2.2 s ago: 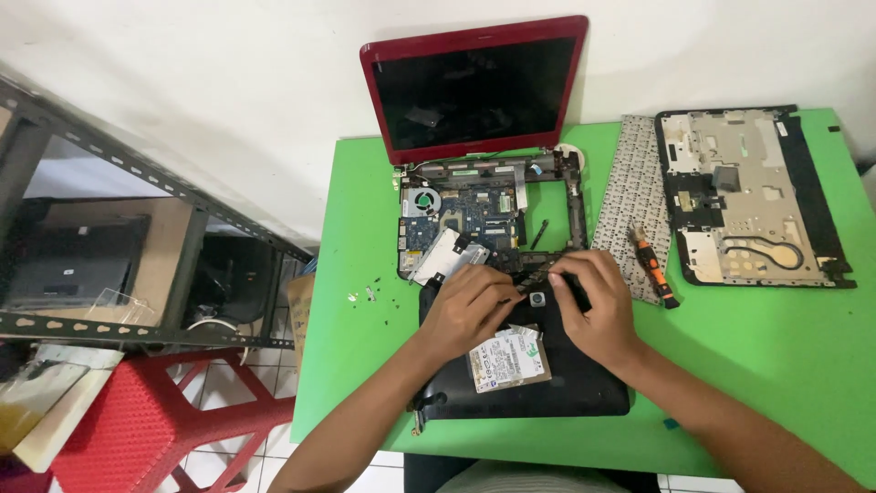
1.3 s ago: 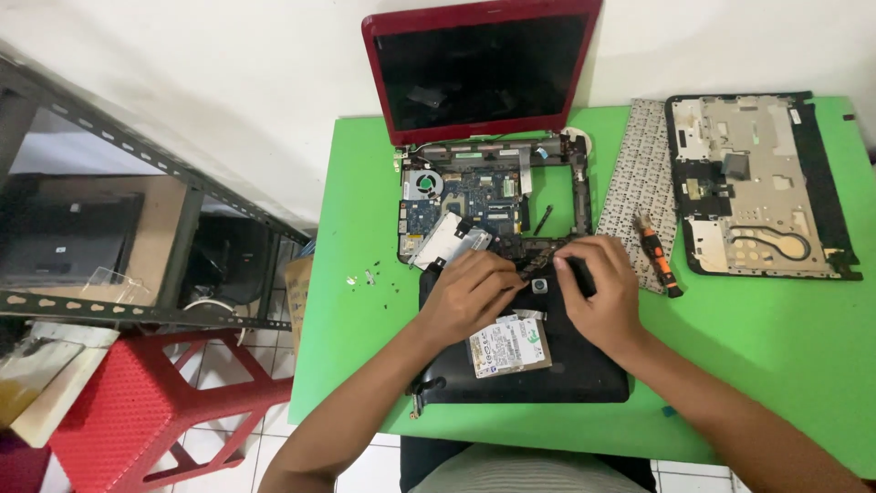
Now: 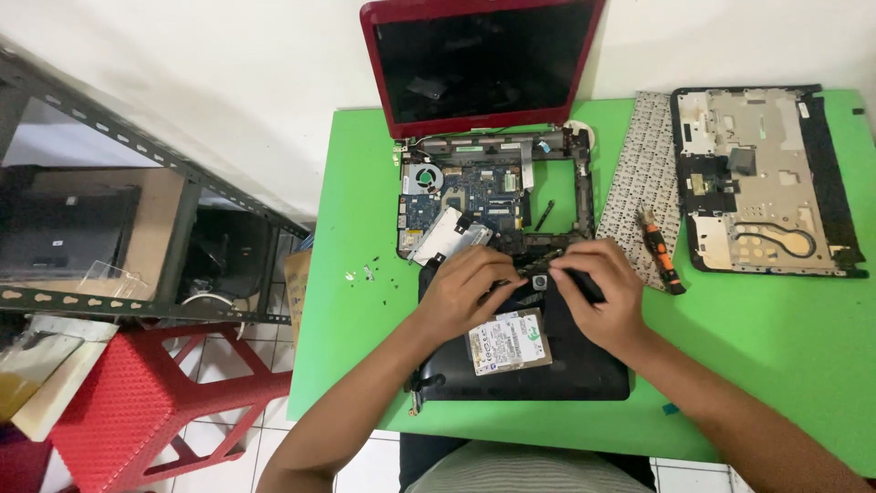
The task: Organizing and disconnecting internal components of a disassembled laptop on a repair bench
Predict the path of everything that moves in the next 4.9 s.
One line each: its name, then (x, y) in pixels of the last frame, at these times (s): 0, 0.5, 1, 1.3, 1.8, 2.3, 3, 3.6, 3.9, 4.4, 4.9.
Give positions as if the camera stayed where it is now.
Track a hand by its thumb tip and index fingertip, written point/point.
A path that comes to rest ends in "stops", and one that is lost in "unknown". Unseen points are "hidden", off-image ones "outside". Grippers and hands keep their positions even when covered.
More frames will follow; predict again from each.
small circuit board with ribbon cable: (531, 267) (532, 261) (536, 268) (533, 265) (526, 247) (534, 241) (532, 242) (518, 245) (514, 243) (516, 234) (533, 256)
black cleaning cloth: (582, 283) (606, 270) (568, 297) (564, 302) (606, 288) (661, 277) (650, 281) (585, 278) (567, 295) (592, 266) (578, 296)
left hand: (520, 278)/(520, 277) (520, 271)/(509, 266) (532, 280)/(511, 273) (529, 273)/(511, 269) (501, 250)/(483, 251) (507, 254)/(487, 252) (506, 253)/(486, 252) (490, 244)/(490, 229) (482, 237)/(486, 229) (502, 255)/(501, 234) (524, 277)/(519, 261)
right hand: (559, 259)/(557, 258) (573, 251)/(573, 248) (545, 273)/(543, 270) (552, 263)/(554, 267) (601, 245)/(597, 239) (644, 224)/(616, 231) (669, 225)/(622, 237) (561, 275)/(547, 262) (546, 330)/(540, 287) (564, 262)/(561, 251) (557, 284)/(558, 277)

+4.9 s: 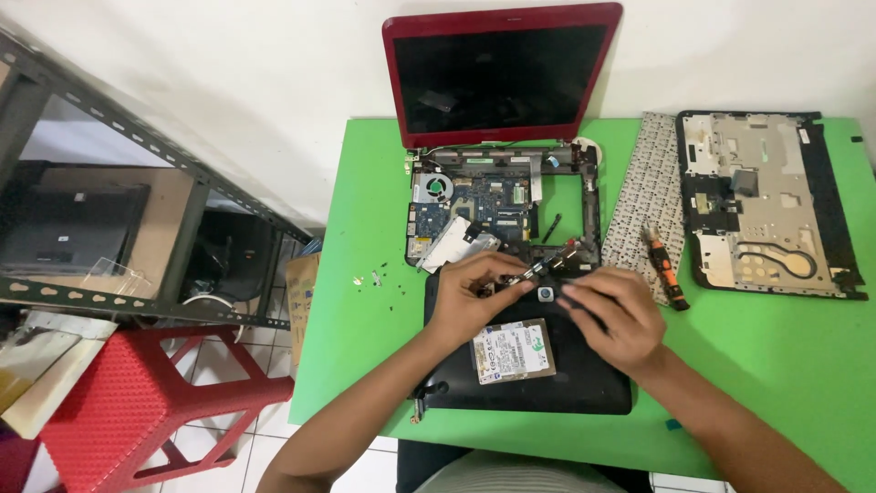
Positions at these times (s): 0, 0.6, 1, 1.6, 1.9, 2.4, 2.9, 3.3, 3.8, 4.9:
small circuit board with ribbon cable: (542, 267) (544, 271) (544, 271) (552, 271) (552, 270) (552, 278) (547, 277) (544, 272) (551, 267) (547, 308)
black cleaning cloth: (584, 308) (576, 306) (621, 289) (634, 266) (553, 298) (562, 303) (551, 290) (593, 271) (534, 282) (597, 253)
left hand: (533, 287)/(528, 271) (531, 290)/(530, 278) (531, 291)/(531, 279) (531, 290)/(534, 281) (532, 289)/(533, 282) (519, 280)/(521, 299) (518, 282)/(517, 305) (511, 274)/(509, 297) (518, 279)/(519, 296) (531, 301)/(522, 317)
right hand: (564, 296)/(566, 288) (563, 284)/(559, 283) (592, 270)/(596, 268) (609, 244)/(614, 244) (558, 294)/(553, 292) (545, 303)/(533, 298) (565, 277)/(555, 275) (605, 249)/(600, 242) (548, 285)/(545, 279) (603, 266)/(602, 258)

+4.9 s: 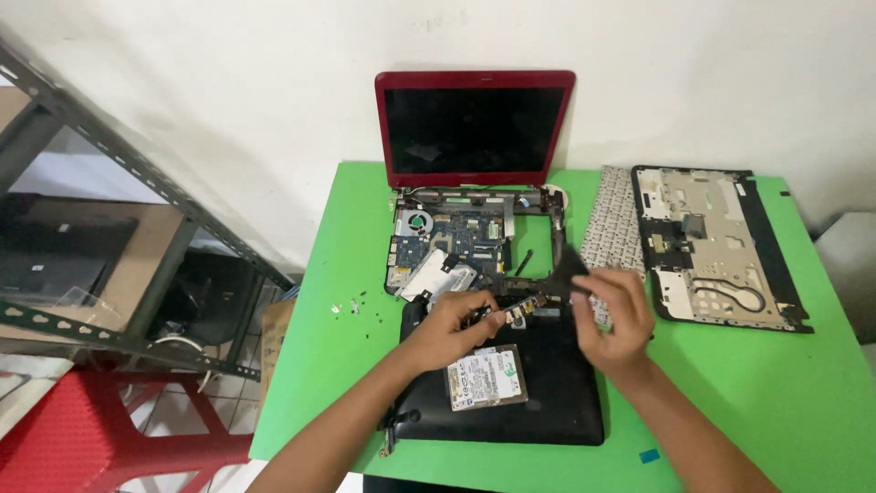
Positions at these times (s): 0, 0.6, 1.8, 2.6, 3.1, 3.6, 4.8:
small circuit board with ribbon cable: (516, 311) (528, 342) (506, 379) stops
black cleaning cloth: (565, 275) (557, 297) (560, 301) (565, 298) (568, 298) (592, 272) (490, 258)
laptop hard drive: (486, 378) (486, 378) (486, 378) (486, 378) (457, 357) (479, 268) (468, 271)
silver metal drive caddy: (437, 278) (437, 278) (435, 265) (459, 272) (459, 272) hidden hidden
left hand: (504, 316)/(495, 332) (512, 349)/(496, 357) (447, 279)/(439, 251) (484, 376)/(474, 318) (455, 403)/(459, 323) (472, 235)/(491, 237) (459, 224)/(492, 214)
right hand: (572, 288)/(570, 279) (568, 277)/(560, 265) (544, 291)/(534, 283) (547, 286)/(538, 280) (549, 285)/(541, 279) (602, 255)/(595, 245) (482, 262)/(468, 237)

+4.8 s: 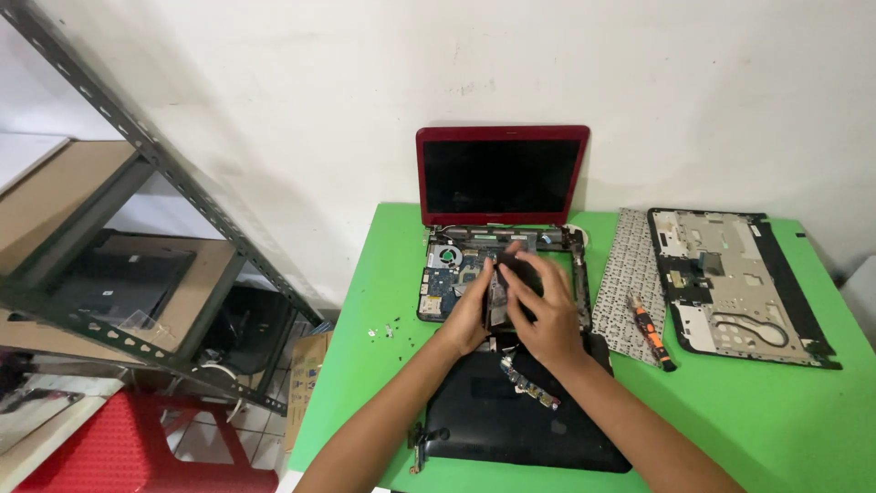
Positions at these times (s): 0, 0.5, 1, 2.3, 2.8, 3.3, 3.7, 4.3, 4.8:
black cleaning cloth: (519, 281) (510, 300) (513, 295) (499, 303) (512, 292) (511, 292) (509, 300) (506, 309) (512, 301)
laptop hard drive: (498, 294) (503, 282) (502, 287) (492, 273) (483, 280) stops
left hand: (491, 248)/(520, 243) (486, 245)/(513, 241) (486, 247)/(516, 240) (477, 228)/(493, 240) (455, 239)/(491, 236) (458, 230)/(484, 239) (457, 234)/(494, 241) (463, 234)/(491, 243) (463, 241)/(497, 241)
right hand: (511, 285)/(499, 262) (501, 298)/(488, 283) (505, 288)/(495, 273) (489, 305)/(474, 292) (501, 294)/(491, 284) (501, 294)/(491, 282) (502, 296)/(490, 289) (495, 302)/(486, 295) (503, 297)/(496, 290)

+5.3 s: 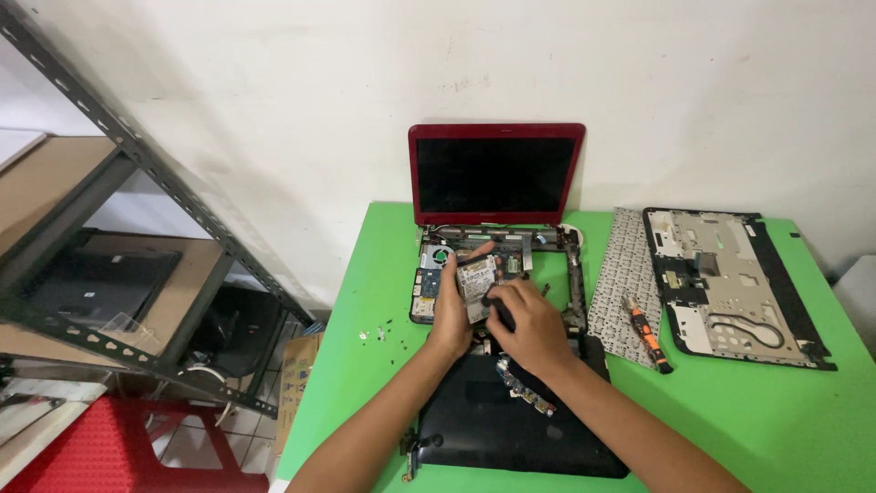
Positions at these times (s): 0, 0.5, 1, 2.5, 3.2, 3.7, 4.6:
black cleaning cloth: (500, 311) (495, 312) (484, 323) (515, 304) (500, 330) (499, 326) (498, 321)
laptop hard drive: (478, 286) (473, 284) (468, 283) (474, 290) (469, 291) (480, 302) (481, 321)
left hand: (450, 247)/(489, 243) (439, 245)/(477, 241) (430, 238)/(470, 244) (450, 260)/(467, 274) (456, 253)/(475, 281) (484, 262)/(513, 262) (495, 271)/(527, 286)
right hand: (492, 305)/(488, 300) (490, 309)/(484, 304) (480, 317)/(473, 314) (495, 295)/(493, 286) (477, 325)/(477, 317) (480, 319)/(477, 309) (481, 316)/(480, 308)

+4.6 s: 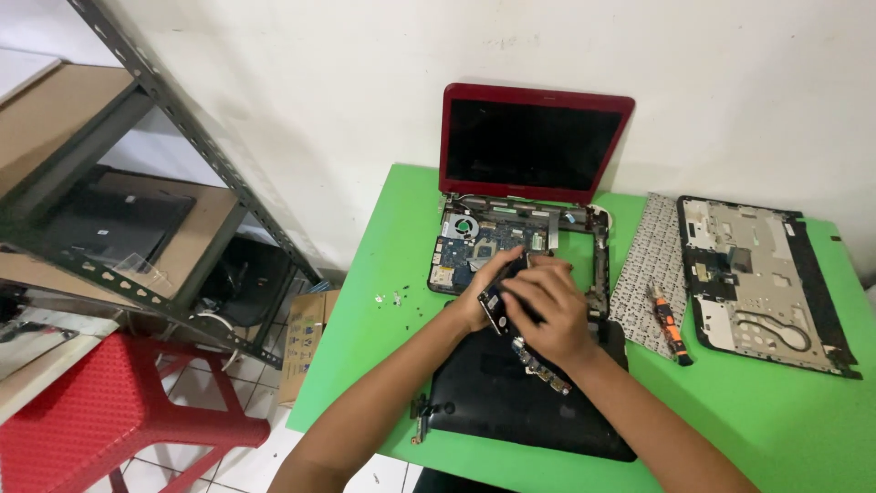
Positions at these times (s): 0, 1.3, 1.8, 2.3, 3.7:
black cleaning cloth: (521, 297) (520, 304) (514, 315) (536, 285) (524, 292)
laptop hard drive: (501, 296) (501, 287) (497, 283) (499, 293) (493, 277)
left hand: (521, 246)/(552, 264) (507, 239)/(555, 241) (498, 237)/(549, 242) (516, 248)/(531, 260) (489, 243)/(539, 224)
right hand: (504, 290)/(505, 282) (502, 294)/(500, 286) (497, 302)/(493, 296) (518, 271)/(516, 261) (509, 290)/(504, 282)

